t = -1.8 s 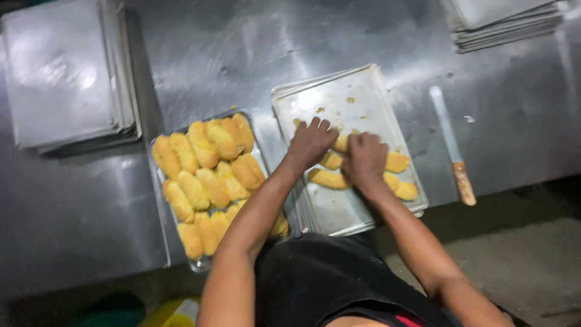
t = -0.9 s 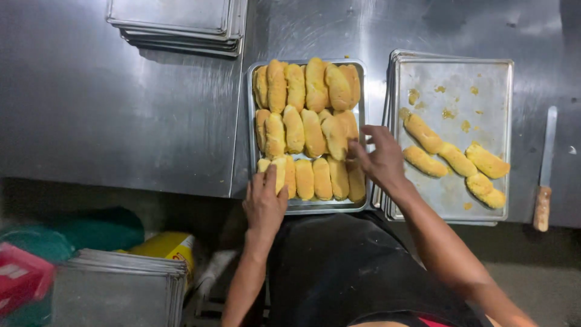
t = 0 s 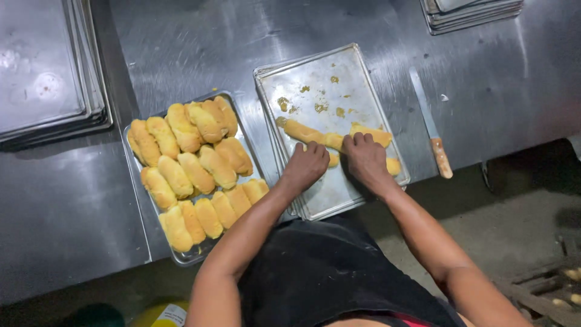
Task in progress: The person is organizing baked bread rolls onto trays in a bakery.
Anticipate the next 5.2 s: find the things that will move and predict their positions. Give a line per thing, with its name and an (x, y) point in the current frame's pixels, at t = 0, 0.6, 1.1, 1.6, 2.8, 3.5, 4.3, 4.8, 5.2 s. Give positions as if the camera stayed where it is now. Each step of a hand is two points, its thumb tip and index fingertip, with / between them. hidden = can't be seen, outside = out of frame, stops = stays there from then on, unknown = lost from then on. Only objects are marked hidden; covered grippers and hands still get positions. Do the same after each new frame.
long golden bread roll: (302, 133) (306, 131) (304, 128) (232, 216) (238, 204) stops
golden bread roll: (327, 159) (327, 159) (327, 159) (327, 159) (329, 141) (235, 201) (248, 199) stops
yellow bread roll: (336, 142) (336, 142) (336, 142) (336, 142) (336, 142) (336, 142) (336, 142) (285, 133) (135, 141)
yellow bread roll: (372, 135) (363, 132) (372, 128) (282, 189) (197, 224) (203, 209) stops
lumpy yellow bread roll: (389, 165) (389, 165) (389, 165) (389, 165) (389, 165) (373, 160) (275, 194) stops
left hand: (318, 162)/(319, 156) (315, 129)/(317, 123) (297, 137)/(295, 125) (230, 236)/(216, 222) (180, 245)/(164, 231) (222, 241)/(213, 215) (209, 246)/(194, 226) (145, 262)/(126, 254) (123, 283)/(110, 278)
right hand: (350, 155)/(351, 144) (370, 139)/(371, 128) (378, 134)/(379, 123) (274, 197)/(274, 173) (302, 161)/(305, 137) (361, 167)/(368, 153) (301, 171)/(311, 152) (279, 145)/(287, 129) (123, 147)/(132, 123)

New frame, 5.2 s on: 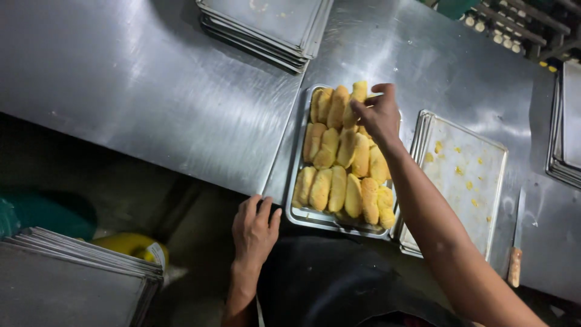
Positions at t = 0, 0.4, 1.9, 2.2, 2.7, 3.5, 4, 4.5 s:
left hand: (280, 212)/(270, 199) (259, 205)/(251, 193) (478, 321)/(499, 315) (497, 317)/(523, 314) (499, 302)/(526, 300) (537, 304)/(528, 308) outside (500, 282)/(516, 271)
right hand: (354, 101)/(374, 88) (357, 107)/(377, 98) outside outside outside outside outside outside/(452, 320)

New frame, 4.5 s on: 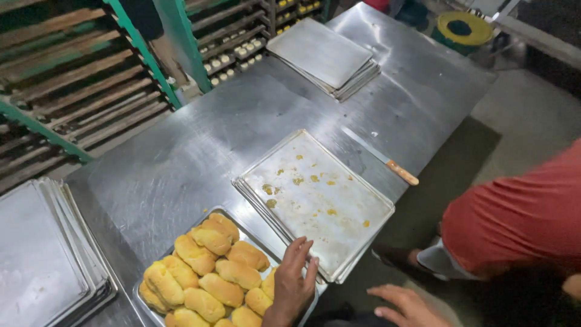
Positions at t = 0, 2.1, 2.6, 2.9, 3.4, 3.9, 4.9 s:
metal baking tray of bread rolls: hidden hidden hidden hidden (357, 172) (283, 219) (283, 219)
golden bread roll: hidden hidden hidden hidden (340, 205) (305, 263) (277, 258)
yellow bread roll: hidden hidden hidden hidden (374, 196) (319, 241) (311, 234)
yellow bread roll: hidden hidden hidden hidden (410, 195) (328, 221) (328, 221)
golden bread roll: hidden hidden hidden hidden (320, 171) (274, 245) (274, 245)
golden bread roll: hidden hidden hidden hidden (354, 118) (269, 173) (269, 173)
golden bread roll: hidden hidden hidden hidden (300, 124) (234, 200) (234, 200)
golden bread roll: hidden hidden hidden hidden (324, 117) (249, 184) (249, 184)
browned bread roll: hidden hidden hidden hidden (310, 145) (243, 214) (243, 214)
left hand: (316, 262)/(311, 243) (347, 251)/(341, 234) (331, 256)/(327, 239) (313, 260)/(309, 241) (298, 258)/(309, 244) (306, 323)/(284, 318) (288, 268)/(276, 256)
right hand: (378, 314)/(368, 292) outside unknown

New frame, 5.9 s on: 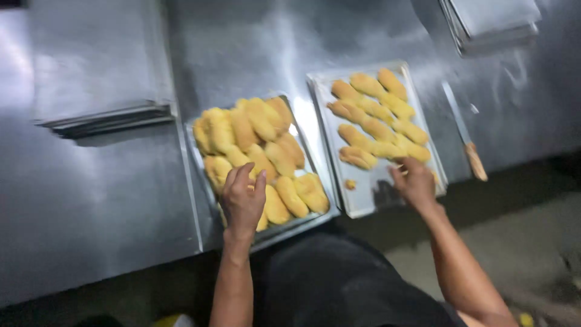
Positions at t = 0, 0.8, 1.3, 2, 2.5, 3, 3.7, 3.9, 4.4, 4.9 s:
yellow bread roll: (419, 170) (427, 165) (418, 163) (243, 164) (252, 170) stops
golden bread roll: (358, 157) (355, 176) (341, 187) (223, 173) (231, 180) stops
golden bread roll: (392, 84) (392, 84) (392, 84) (392, 84) (392, 84) (401, 79) (469, 113) (455, 115) (325, 146) (275, 171)
golden bread roll: (347, 93) (347, 93) (347, 93) (347, 93) (347, 93) (350, 94) (347, 85) (328, 82) (249, 165) (254, 205)
left hand: (267, 170)/(255, 160) (373, 158)/(377, 150) (353, 199)/(341, 185) (236, 189)/(212, 173) (297, 171)/(284, 155) (363, 107)/(362, 94) (370, 78)/(358, 68) (346, 77)/(331, 73) (266, 161)/(249, 146) (251, 217)/(239, 201)
right hand: (388, 164)/(393, 157) (442, 174)/(445, 158) (422, 177)/(429, 163) (245, 185)/(250, 169) (396, 107)/(404, 99) (414, 89)/(419, 72) (466, 116)/(477, 108) (451, 119)/(461, 112) (332, 161)/(340, 134) (308, 165)/(311, 149)

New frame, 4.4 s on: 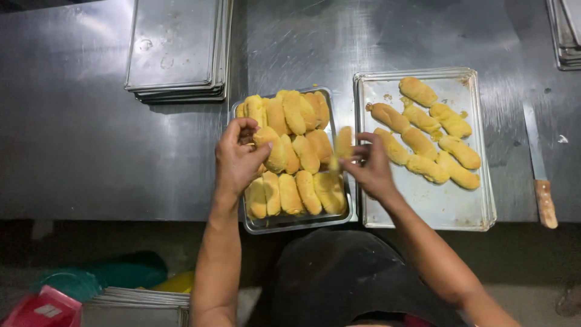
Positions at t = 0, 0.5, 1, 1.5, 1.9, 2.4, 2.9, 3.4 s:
metal baking tray of bread rolls: (423, 151) (423, 151) (423, 151) (423, 151) (423, 151) (423, 151) (419, 158) (409, 156)
golden bread roll: (342, 147) (289, 158) stops
golden bread roll: (270, 148) (272, 188) (265, 191) (253, 204) stops
golden bread roll: (418, 91) (418, 91) (415, 99) (411, 101) (409, 99) (418, 100) (428, 96) (436, 103)
browned bread roll: (389, 116) (389, 116) (389, 116) (391, 134) (389, 136) (367, 150) (289, 187) (265, 193)
left hand: (268, 142)/(256, 125) (253, 192)/(247, 175) (271, 185)/(261, 172) (385, 134)/(390, 125) (395, 129)/(395, 127) (371, 151)/(369, 134) (299, 190)/(287, 179) (270, 201)/(253, 189)
right hand: (341, 161)/(357, 138) (317, 159)/(325, 145) (415, 108)/(426, 92) (421, 101)/(430, 83) (408, 102)/(401, 93) (414, 104)/(414, 86) (419, 90)/(418, 84) (429, 92)/(429, 83)

